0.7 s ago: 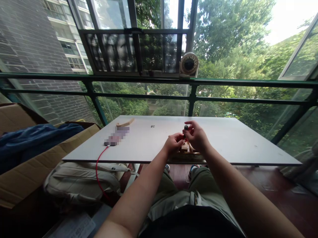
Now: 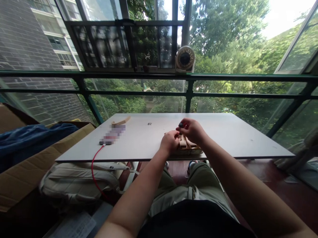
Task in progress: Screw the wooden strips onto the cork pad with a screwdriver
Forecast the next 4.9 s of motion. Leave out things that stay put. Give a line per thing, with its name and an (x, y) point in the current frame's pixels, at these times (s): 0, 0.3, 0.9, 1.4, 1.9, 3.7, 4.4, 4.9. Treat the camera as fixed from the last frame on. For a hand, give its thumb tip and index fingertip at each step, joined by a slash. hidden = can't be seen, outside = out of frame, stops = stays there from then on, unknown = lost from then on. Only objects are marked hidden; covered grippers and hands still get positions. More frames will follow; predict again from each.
right hand: (178, 129)/(180, 128) (177, 130)/(182, 128) (178, 130)/(182, 127) (178, 129)/(183, 126) (177, 127)/(184, 126) (189, 132)/(182, 125) (190, 132)/(188, 133) (183, 128)/(183, 127)

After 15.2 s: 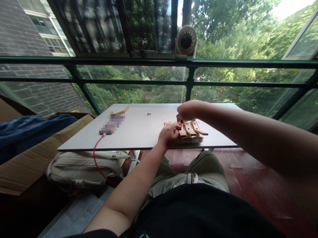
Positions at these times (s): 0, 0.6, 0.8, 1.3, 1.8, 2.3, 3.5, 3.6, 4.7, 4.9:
right hand: (178, 121)/(180, 119) (183, 119)/(184, 117) (182, 119)/(184, 119) (179, 119)/(177, 118) (175, 121)/(180, 121) (184, 121)/(181, 120) (179, 122)/(190, 121) (178, 121)/(188, 121) (177, 121)/(179, 119) (175, 121)/(183, 121)

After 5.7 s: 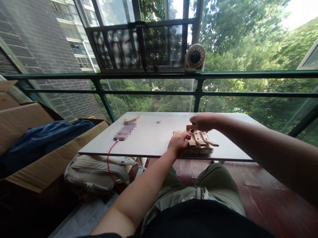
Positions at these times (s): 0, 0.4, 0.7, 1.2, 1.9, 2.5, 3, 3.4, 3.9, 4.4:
black-handled screwdriver: (192, 128) (193, 121) (192, 116) (190, 113) (192, 113) (191, 114) (191, 114) (198, 103) (204, 100) (209, 97)
left hand: (186, 140)/(191, 138) (189, 133)/(193, 133) (188, 126)/(191, 127) (185, 118)/(186, 118) (184, 118)/(185, 119) unknown
right hand: (191, 128)/(195, 126) (190, 123)/(188, 122) (194, 117)/(190, 118) (192, 114)/(189, 115) (189, 116)/(193, 114) (193, 116)/(189, 115) (189, 117)/(191, 115) (195, 105)/(198, 104) (201, 103)/(202, 101) (205, 101)/(207, 98)

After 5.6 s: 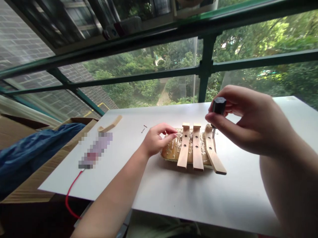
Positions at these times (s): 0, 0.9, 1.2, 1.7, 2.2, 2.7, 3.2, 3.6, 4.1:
black-handled screwdriver: (218, 111) (209, 113) (209, 112) (208, 113) (206, 115) (205, 117) (197, 117) (191, 119) (191, 119)
small dark screw: (177, 133) (185, 135) stops
left hand: (176, 136)/(176, 134) (182, 136)/(185, 134) stops
right hand: (208, 120)/(214, 115) (204, 121)/(209, 118) (204, 121)/(210, 119) (204, 122)/(208, 120) (203, 124)/(207, 121) (201, 125)/(205, 122) (195, 124)/(192, 117) (190, 124)/(186, 118) (189, 124)/(187, 119)

